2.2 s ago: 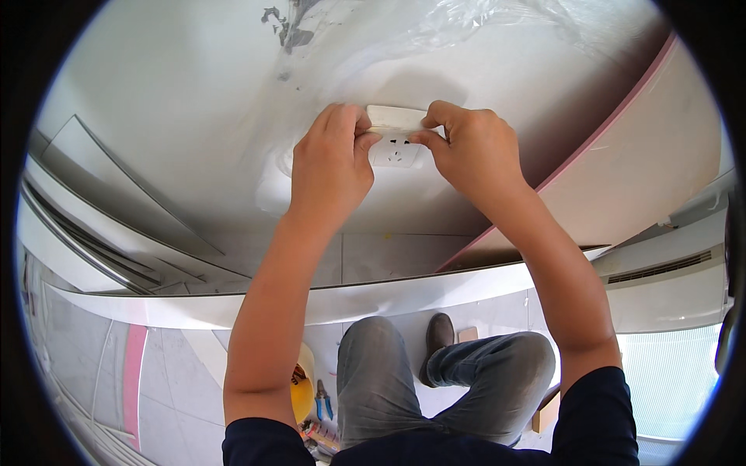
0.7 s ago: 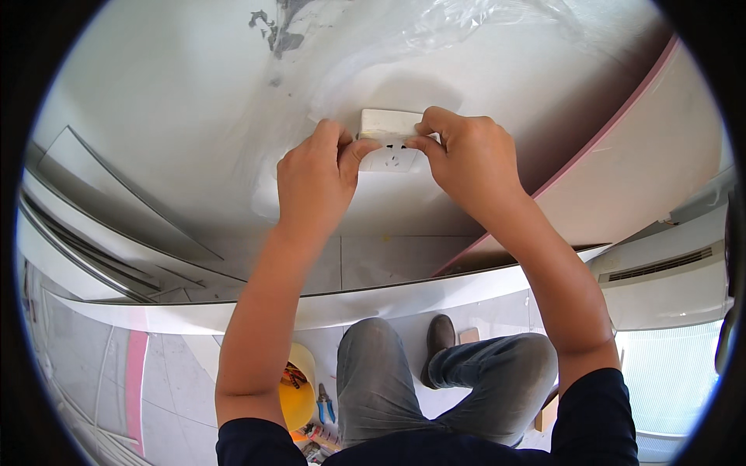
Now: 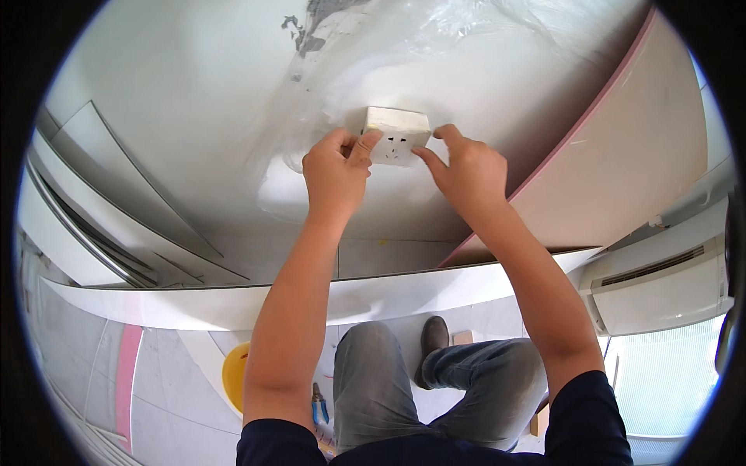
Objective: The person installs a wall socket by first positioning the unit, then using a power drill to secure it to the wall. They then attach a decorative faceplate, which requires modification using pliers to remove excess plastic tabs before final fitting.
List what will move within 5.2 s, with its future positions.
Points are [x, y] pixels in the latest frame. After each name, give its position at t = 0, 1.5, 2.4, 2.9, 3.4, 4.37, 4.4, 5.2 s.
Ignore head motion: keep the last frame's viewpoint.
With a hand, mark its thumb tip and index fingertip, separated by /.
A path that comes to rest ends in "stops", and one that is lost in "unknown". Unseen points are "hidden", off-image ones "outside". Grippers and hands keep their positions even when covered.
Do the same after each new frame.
left hand: [378, 131]/[361, 156] [370, 137]/[368, 126] [366, 138]/[363, 128] [366, 139]/[365, 127] [370, 139]/[364, 125] [404, 161]/[408, 161] stops
right hand: [421, 147]/[445, 148] [407, 142]/[412, 126] [407, 145]/[422, 132] [405, 143]/[419, 136] [405, 144]/[420, 144] [408, 143]/[423, 153] stops

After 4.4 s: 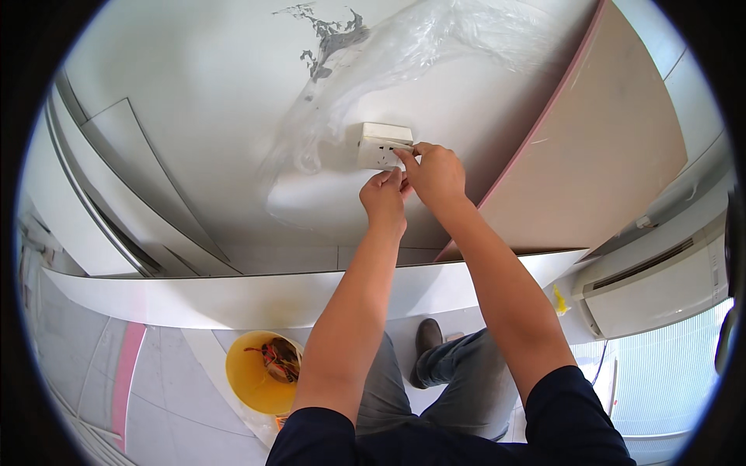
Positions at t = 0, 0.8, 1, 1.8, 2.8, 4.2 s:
white plastic socket faceplate frame: [394, 155] [397, 156] [389, 158] [376, 196] [387, 223] [384, 232]
left hand: [395, 170]/[399, 171] [397, 169]/[402, 173] [394, 172]/[400, 174] [366, 202]/[365, 193] [363, 253]/[367, 242] [379, 266]/[352, 213]
right hand: [397, 153]/[411, 164] [401, 152]/[416, 162] [405, 165]/[417, 174] [407, 205]/[394, 191] [425, 229]/[407, 201] [420, 236]/[412, 206]

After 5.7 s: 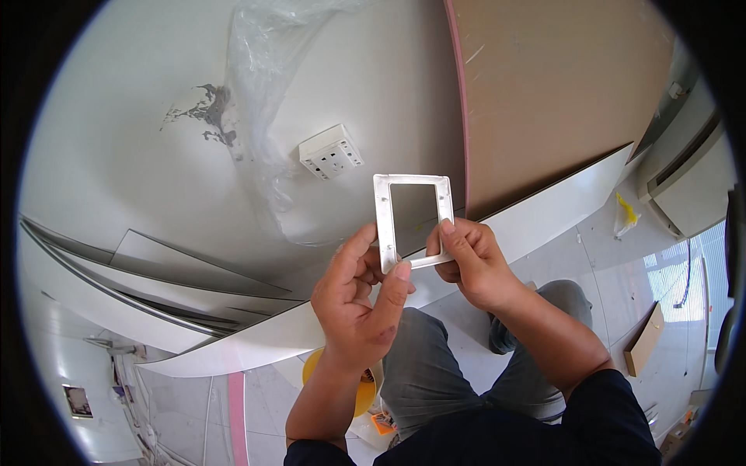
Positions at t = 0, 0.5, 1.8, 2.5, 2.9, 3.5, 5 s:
white plastic socket faceplate frame: [414, 221] [422, 239] [403, 245] [404, 260] [404, 268] [425, 252] [449, 278]
right hand: [443, 220]/[431, 263] [430, 258]/[423, 262] [416, 268]/[419, 265] [406, 287]/[415, 277] [404, 296]/[414, 285] [429, 265]/[425, 261] [456, 278]/[444, 277]

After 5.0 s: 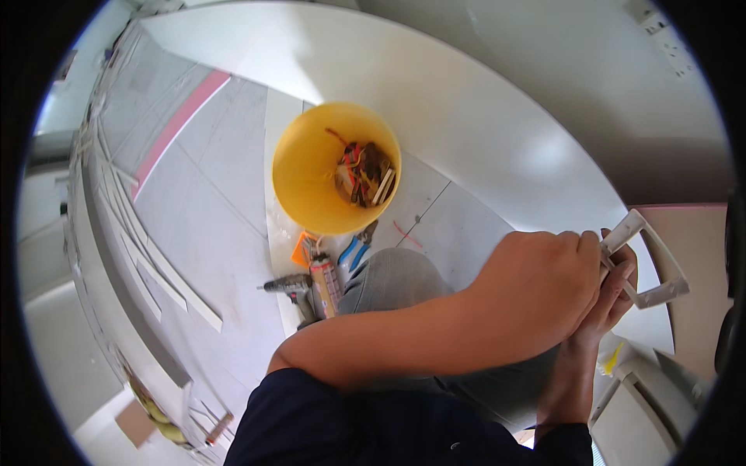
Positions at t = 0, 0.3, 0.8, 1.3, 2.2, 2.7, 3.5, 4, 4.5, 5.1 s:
white plastic socket faceplate frame: [642, 259] [600, 243] [591, 241] [581, 244] [614, 247] [632, 233] [648, 227] [654, 271] [650, 292] [643, 291]
yellow-handled needle-nose pliers: hidden hidden hidden hidden hidden hidden [538, 193] [587, 282] [587, 291] [587, 298]
left hand: [592, 280]/[580, 260] [335, 236]/[337, 240] [372, 265]/[363, 258] [377, 259]/[367, 247] [349, 181]/[347, 175] [328, 162]/[326, 152] [536, 236]/[528, 225] [579, 313]/[573, 304] [585, 312]/[577, 305] [589, 317]/[570, 323]
right hand: [629, 262]/[604, 234] [603, 255]/[572, 261] [590, 254]/[564, 257] [575, 255]/[551, 255] [611, 252]/[587, 236] [620, 244]/[597, 227] [643, 239]/[624, 201] [649, 266]/[641, 240] [652, 279]/[645, 250] [655, 282]/[650, 252]

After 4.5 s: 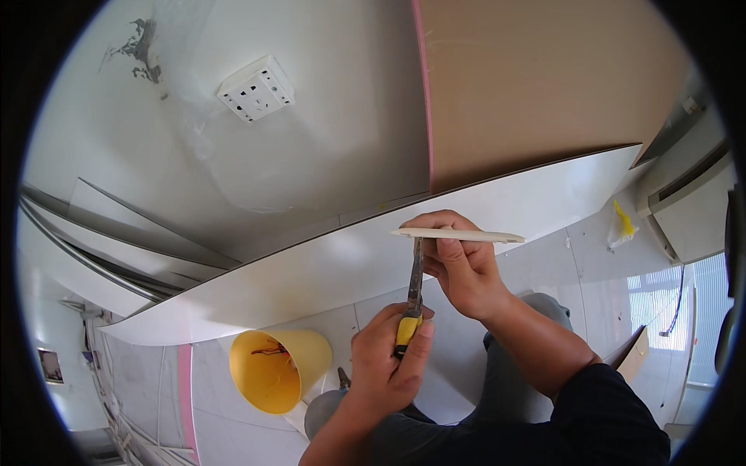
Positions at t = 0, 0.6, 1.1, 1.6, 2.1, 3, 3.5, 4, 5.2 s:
white plastic socket faceplate frame: [458, 235] [437, 254] [456, 248] [456, 242] [446, 252] [460, 226] [453, 222] [439, 246] [428, 260]
yellow-handled needle-nose pliers: [413, 308] [410, 316] [414, 320] [406, 313] [382, 316] [387, 300] [367, 293] [343, 303] [320, 305]
left hand: [424, 323]/[426, 319] [420, 327]/[431, 337] [423, 333]/[426, 355] [414, 327]/[419, 352] [392, 329]/[385, 355] [394, 318]/[370, 321] [374, 311]/[349, 318] [336, 321]/[319, 327] [298, 327]/[284, 327]
right hand: [439, 231]/[403, 233] [435, 234]/[404, 230] [444, 228]/[415, 239] [440, 227]/[411, 232] [441, 264]/[416, 247] [465, 214]/[420, 237] [452, 211]/[410, 231] [427, 239]/[389, 258] [412, 261]/[381, 275]

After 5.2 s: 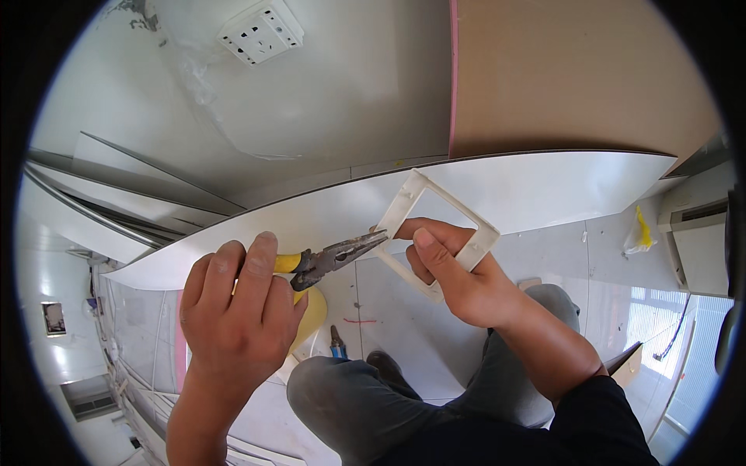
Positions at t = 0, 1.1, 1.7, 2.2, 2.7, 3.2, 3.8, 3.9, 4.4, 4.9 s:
white plastic socket faceplate frame: [435, 233] [426, 257] [431, 246] [436, 250] [435, 260] [443, 252] [439, 258] [439, 258] [439, 259] [433, 283]
yellow-handled needle-nose pliers: [309, 267] [310, 304] [302, 303] [331, 301] [334, 303] [329, 302] [331, 300] [330, 301] [340, 306] [346, 303]
left hand: [283, 288]/[266, 289] [303, 322]/[282, 322] [303, 321]/[280, 317] [346, 312]/[319, 317] [350, 310]/[322, 320] [348, 311]/[316, 319] [353, 309]/[319, 315] [352, 309]/[319, 316] [355, 310]/[323, 324] [360, 309]/[334, 314]
right hand: [415, 232]/[381, 241] [409, 254]/[374, 273] [419, 240]/[382, 267] [418, 252]/[384, 247] [413, 270]/[389, 243] [427, 255]/[395, 237] [421, 265]/[396, 245] [421, 263]/[396, 243] [422, 268]/[396, 244] [407, 286]/[394, 238]

